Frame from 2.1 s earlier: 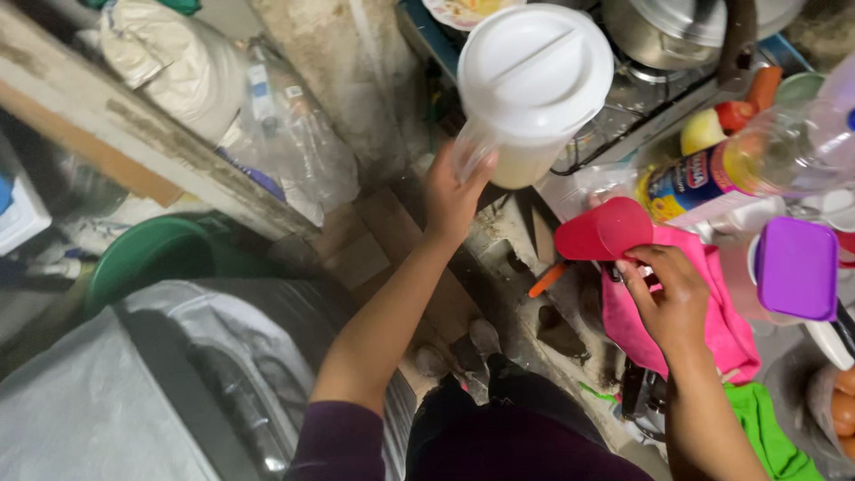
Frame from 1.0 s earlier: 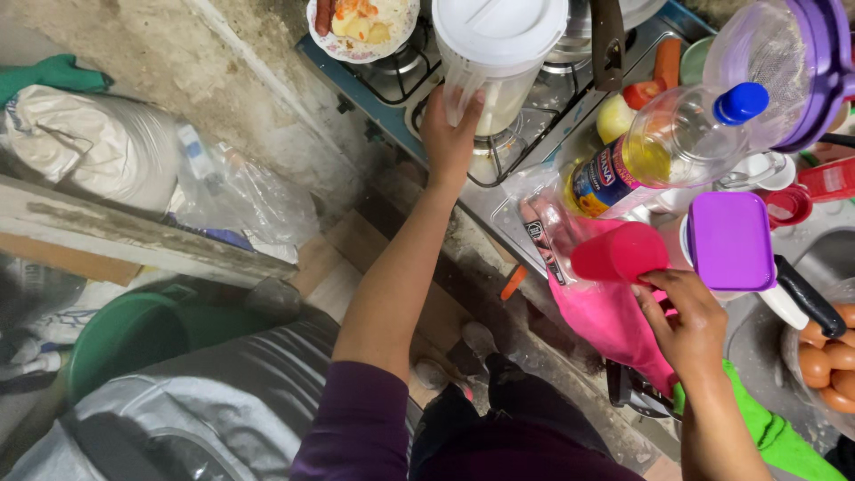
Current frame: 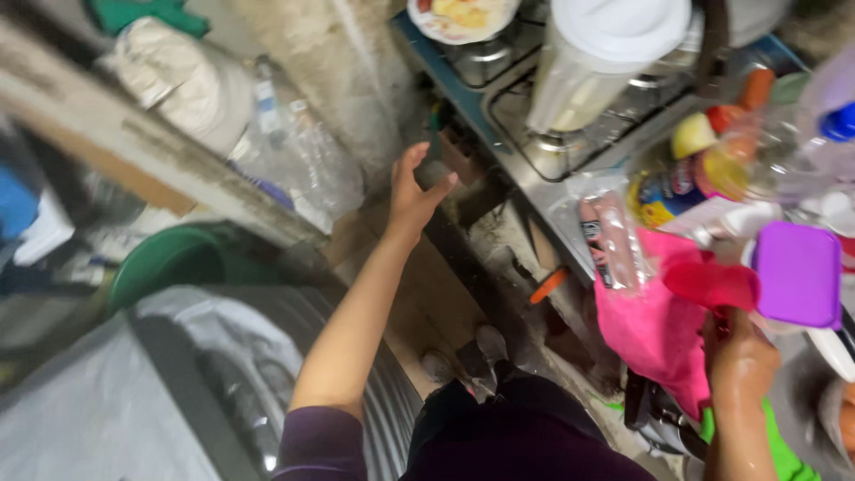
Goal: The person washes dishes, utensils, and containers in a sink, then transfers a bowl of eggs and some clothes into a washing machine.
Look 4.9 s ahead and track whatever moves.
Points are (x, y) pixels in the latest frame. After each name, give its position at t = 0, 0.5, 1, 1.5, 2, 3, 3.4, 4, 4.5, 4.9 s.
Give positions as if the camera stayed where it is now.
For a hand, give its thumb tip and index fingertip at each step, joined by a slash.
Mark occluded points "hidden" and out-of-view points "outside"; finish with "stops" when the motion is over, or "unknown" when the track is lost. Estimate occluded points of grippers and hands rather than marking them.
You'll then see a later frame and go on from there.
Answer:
washing machine lid with gray cover: (114, 408) (114, 408) (114, 408) (114, 408) (114, 408) (114, 408) (114, 408) (114, 408) outside outside
left hand: (455, 176)/(427, 142) (355, 236)/(330, 215) (277, 301)/(259, 291) outside outside outside outside outside outside outside
right hand: (709, 316)/(723, 317) (711, 332)/(731, 321) (691, 277)/(697, 257) (398, 320)/(390, 307) (281, 404)/(273, 396) (174, 447)/(149, 480) (199, 432)/outside (201, 437)/outside (157, 466)/outside outside

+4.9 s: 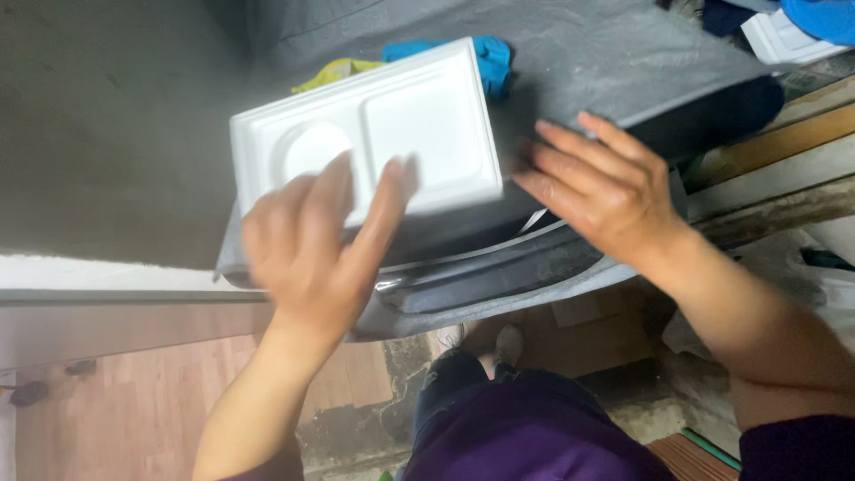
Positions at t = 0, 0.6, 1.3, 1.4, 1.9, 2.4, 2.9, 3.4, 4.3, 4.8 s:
white iPhone box: (365, 140) (369, 298) (358, 322) (358, 349) (246, 319) (396, 141) (244, 181) outside (350, 176) (354, 189)
blue cloth: (474, 60) (474, 60) (474, 60) (474, 60) (474, 60) (474, 60) outside (114, 328) (281, 104) (292, 125)
yellow cloth: (337, 73) (337, 73) (337, 73) (337, 73) (337, 73) (337, 73) (317, 110) (19, 285) (284, 141) (295, 162)
washing machine lid with gray cover: (508, 100) (465, 115) (478, 134) (482, 140) (491, 140) (509, 131) (489, 133) (366, 23) (418, 17) (434, 15)
left hand: (377, 196)/(399, 164) (360, 340)/(384, 312) (370, 318)/(346, 315) (371, 354)/(353, 348) (221, 245)/(193, 189) (411, 107)/(421, 73) (229, 92)/(244, 72) (82, 366)/(94, 317) (304, 166)/(306, 163) (313, 185)/(317, 182)
right hand: (535, 178)/(516, 167) (542, 129)/(524, 113) (546, 158)/(528, 148) (545, 168)/(531, 158) (541, 185)/(522, 172) (529, 197)/(513, 184) (530, 178)/(513, 163) (534, 28)/(514, 20) unknown

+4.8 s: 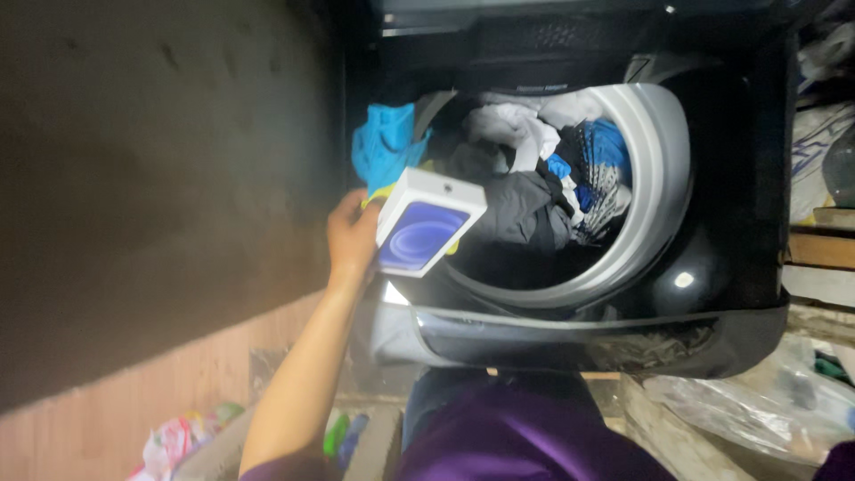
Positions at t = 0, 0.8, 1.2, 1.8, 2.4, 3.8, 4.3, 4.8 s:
white iPhone box: (427, 223) (444, 209) (468, 189) (458, 165) (447, 154) (435, 147) stops
blue cloth: (387, 146) (437, 131) (439, 139) (426, 124) (414, 110) (400, 118) (401, 112) (398, 111)
yellow cloth: (379, 196) (507, 227) (407, 200) (394, 176) (391, 165) (379, 166) stops
gray garment: (518, 208) (518, 208) (518, 208) (508, 208) (526, 160) (538, 133) (515, 173) (497, 158)
purple garment: hidden hidden hidden hidden hidden (520, 226) (492, 190) (455, 123)
left hand: (380, 202)/(383, 197) (397, 187)/(429, 183) (465, 207)/(442, 189) (455, 187)/(431, 168) (446, 174)/(426, 160) (436, 173)/(413, 161) (436, 171)/(411, 156) (436, 171)/(409, 155)

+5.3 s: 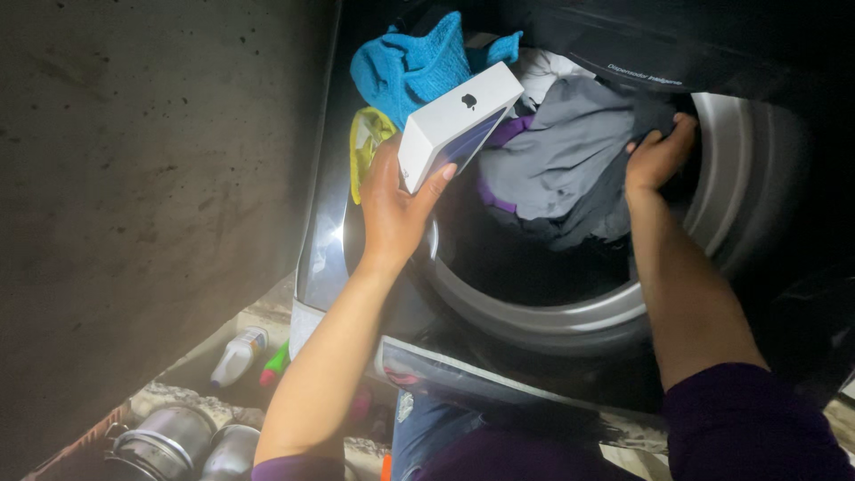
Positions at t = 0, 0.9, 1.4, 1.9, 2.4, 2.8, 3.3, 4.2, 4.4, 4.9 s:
purple garment: (508, 132) (508, 132) (511, 206) (512, 212) (525, 248) (514, 128) (524, 112) stops
black garment: hidden hidden hidden hidden hidden (497, 262) (508, 248) (507, 178) (514, 168) (531, 179)
right hand: (651, 131)/(667, 112) (582, 195)/(576, 188) (524, 262)/(528, 254) (545, 211)/(531, 203) (566, 221)/(562, 212) (588, 123)/(596, 106) (522, 239)/(520, 216) (562, 146)/(537, 128) (581, 125)/(567, 106) (617, 151)/(631, 132)

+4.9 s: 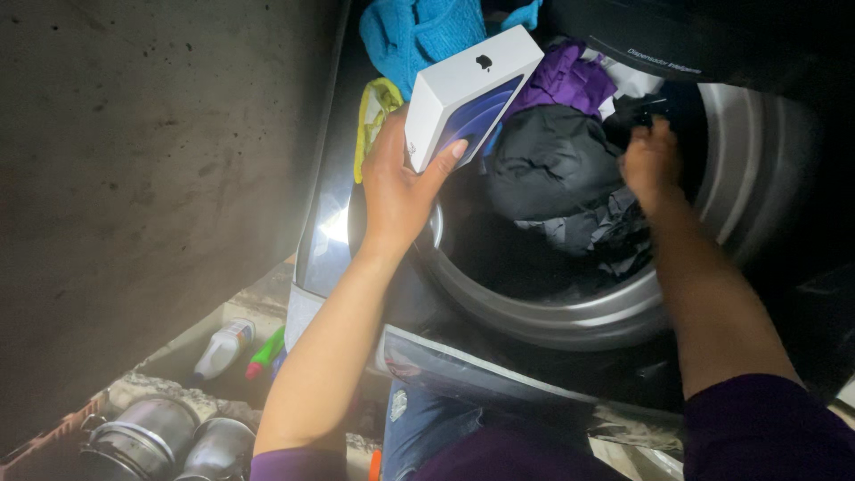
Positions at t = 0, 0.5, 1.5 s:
right hand: (623, 147)/(637, 129) (551, 254)/(538, 238) (530, 218)/(525, 212)

